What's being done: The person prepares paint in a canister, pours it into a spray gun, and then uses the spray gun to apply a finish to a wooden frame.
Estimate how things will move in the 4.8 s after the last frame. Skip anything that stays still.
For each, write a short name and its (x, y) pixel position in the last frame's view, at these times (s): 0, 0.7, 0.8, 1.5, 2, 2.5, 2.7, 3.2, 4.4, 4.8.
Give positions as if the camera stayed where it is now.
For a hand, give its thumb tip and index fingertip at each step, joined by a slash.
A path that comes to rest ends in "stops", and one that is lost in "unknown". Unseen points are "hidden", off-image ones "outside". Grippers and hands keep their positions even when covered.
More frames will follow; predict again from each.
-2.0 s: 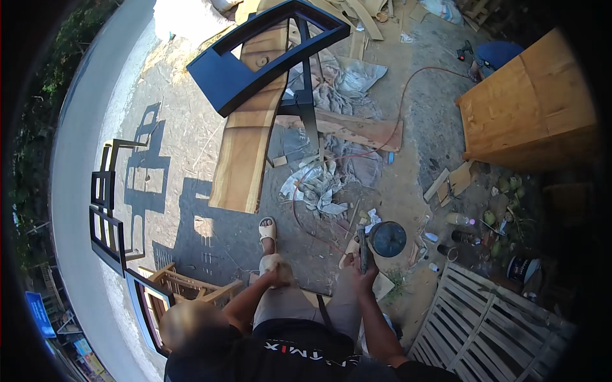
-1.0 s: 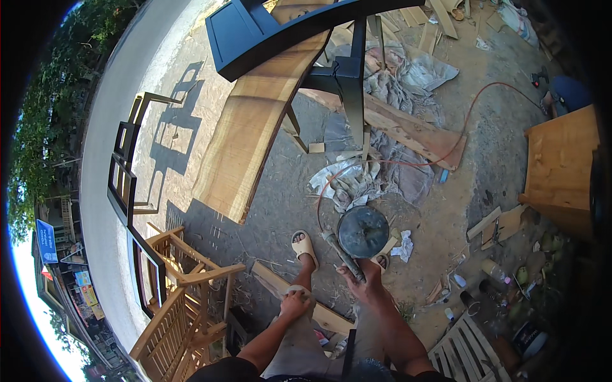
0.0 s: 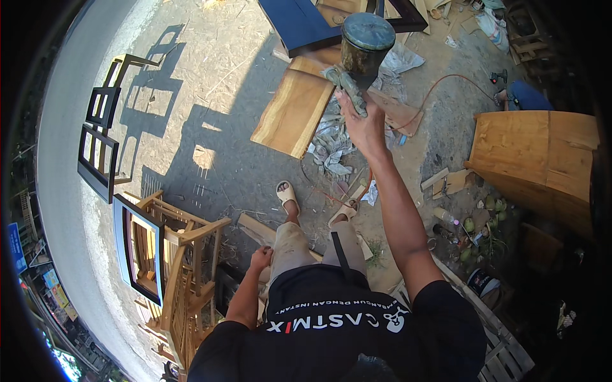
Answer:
paint spray gun with cup: (356, 69) (425, 48) (440, 48) (429, 62) (345, 81) (273, 25) (254, 5) (280, 59) (248, 57) (226, 63)
left hand: (273, 249)/(269, 246) (253, 230)/(250, 229) (257, 231)/(254, 230) (259, 222)/(256, 221) (224, 205)/(224, 205) (213, 203)/(214, 201) (213, 204)/(214, 202) (204, 198)/(206, 197) (140, 77)/(141, 81) (151, 50)/(154, 50)
right hand: (341, 93)/(346, 96) (408, 55)/(405, 70) (424, 53)/(420, 69) (414, 72)/(408, 82) (320, 107)/(328, 110) (255, 47)/(275, 56) (237, 27)/(260, 33) (256, 83)/(275, 87) (227, 53)/(232, 68) (212, 54)/(216, 65)

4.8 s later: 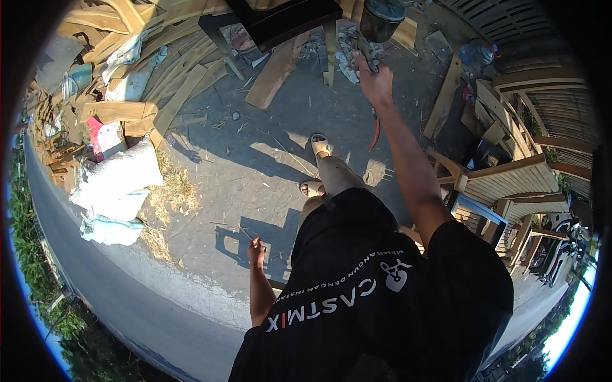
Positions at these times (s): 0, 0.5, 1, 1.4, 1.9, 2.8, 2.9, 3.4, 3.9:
paint spray gun with cup: (372, 35) (376, 27) (363, 33) (375, 31) (322, 52) (284, 67) (300, 63) (340, 55) (362, 47)
left hand: (260, 238)/(260, 237) (254, 224)/(254, 221) (242, 206)/(242, 206) (220, 198)/(219, 196) (200, 186)/(201, 184) (200, 185)/(201, 182) (200, 185)/(200, 182) (199, 178)/(199, 176) (214, 156)/(214, 154)
right hand: (355, 54)/(358, 62) (359, 39)/(362, 48) (347, 50)/(354, 54) (353, 39)/(353, 53) (302, 69)/(310, 75) (267, 88)/(276, 92) (278, 81)/(288, 87) (315, 68)/(319, 76) (335, 60)/(341, 65)

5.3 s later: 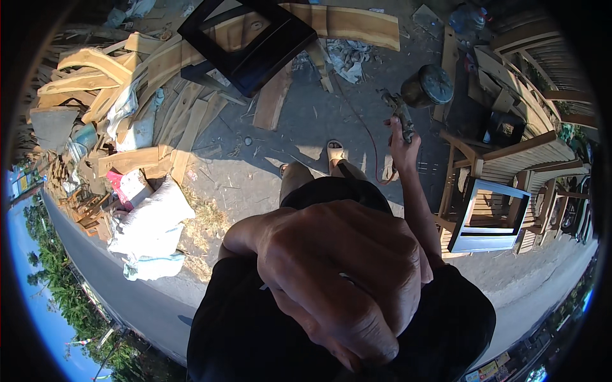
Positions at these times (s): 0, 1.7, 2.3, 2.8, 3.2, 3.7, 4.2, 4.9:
paint spray gun with cup: (411, 98) (494, 41) (467, 43) (491, 59) (494, 77) (491, 83) (494, 80) (492, 77)
left hand: (358, 376)/(374, 354) (419, 86)/(413, 71) (426, 70)/(416, 53) stops
right hand: (394, 118)/(391, 120) (474, 50)/(472, 52) (451, 46)/(450, 49) (480, 64)/(478, 66) (484, 79)/(481, 83) (478, 84)/(477, 89) (483, 83)/(481, 88) (453, 86)/(453, 94)

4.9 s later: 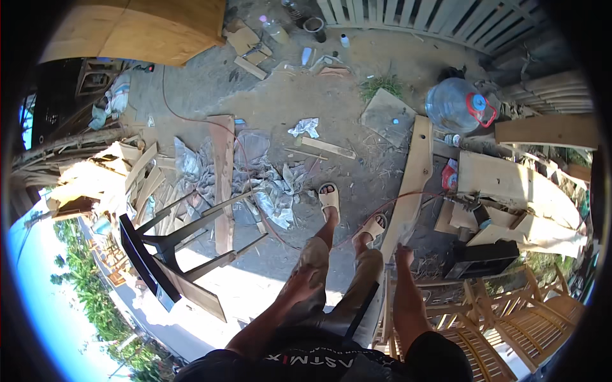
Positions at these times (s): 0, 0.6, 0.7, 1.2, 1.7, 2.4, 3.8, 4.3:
dark painted wooden frame: (148, 265) (148, 265) (148, 265) (148, 265) (148, 265) (163, 264) (132, 251) (137, 261)
right hand: (399, 242)/(399, 249) (365, 145)/(374, 151) (348, 122)/(357, 127) (173, 132)/(184, 129) (111, 212)/(119, 197) (127, 229)/(142, 219) (108, 195)/(127, 189) (100, 198)/(120, 194)

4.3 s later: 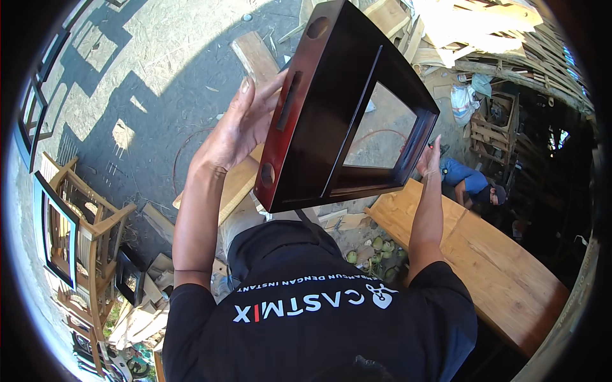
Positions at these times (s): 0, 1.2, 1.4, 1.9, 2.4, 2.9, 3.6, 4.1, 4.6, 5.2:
dark painted wooden frame: (356, 124) (454, 120) (500, 158) (519, 232) (505, 256) (500, 242) (502, 213) (406, 107) (323, 76) (302, 80)
left hand: (243, 77)/(289, 79) outside outside/(424, 0) (497, 56)/(494, 83) (479, 79)/(474, 103) (457, 57)/(456, 68) (438, 30)/(448, 66) outside/(317, 19) (199, 25)/(235, 41) (185, 47)/(219, 58)
right hand: (442, 135)/(411, 137) (503, 142)/(474, 130) (520, 191)/(499, 173) (500, 281)/(491, 259) (485, 299)/(474, 275) (492, 288)/(478, 264) (486, 249)/(467, 235) (453, 147)/(424, 142) (409, 92)/(379, 98) (393, 87)/(366, 97)

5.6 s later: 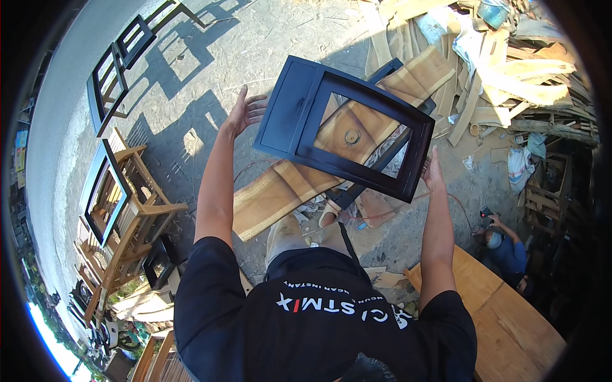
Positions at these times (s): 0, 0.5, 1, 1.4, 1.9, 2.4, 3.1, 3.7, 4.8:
dark painted wooden frame: (344, 129) (350, 130) (350, 130) (350, 130) (350, 130) (350, 130) (342, 126) (238, 145) (139, 76)
left hand: (246, 86)/(266, 98) (204, 208)/(212, 200) (199, 209)/(210, 216) (147, 223)/(160, 221) (170, 154)/(189, 144) (258, 80)/(274, 94) (264, 82)/(281, 99) (144, 137)/(181, 131) (101, 116)/(124, 111)
right hand: (436, 144)/(418, 155) (435, 185)/(424, 194) (383, 227)/(385, 235) (330, 258)/(331, 262) (409, 237)/(400, 239) (444, 154)/(426, 161) (441, 145)/(419, 152) (431, 115)/(404, 120) outside/(226, 19)

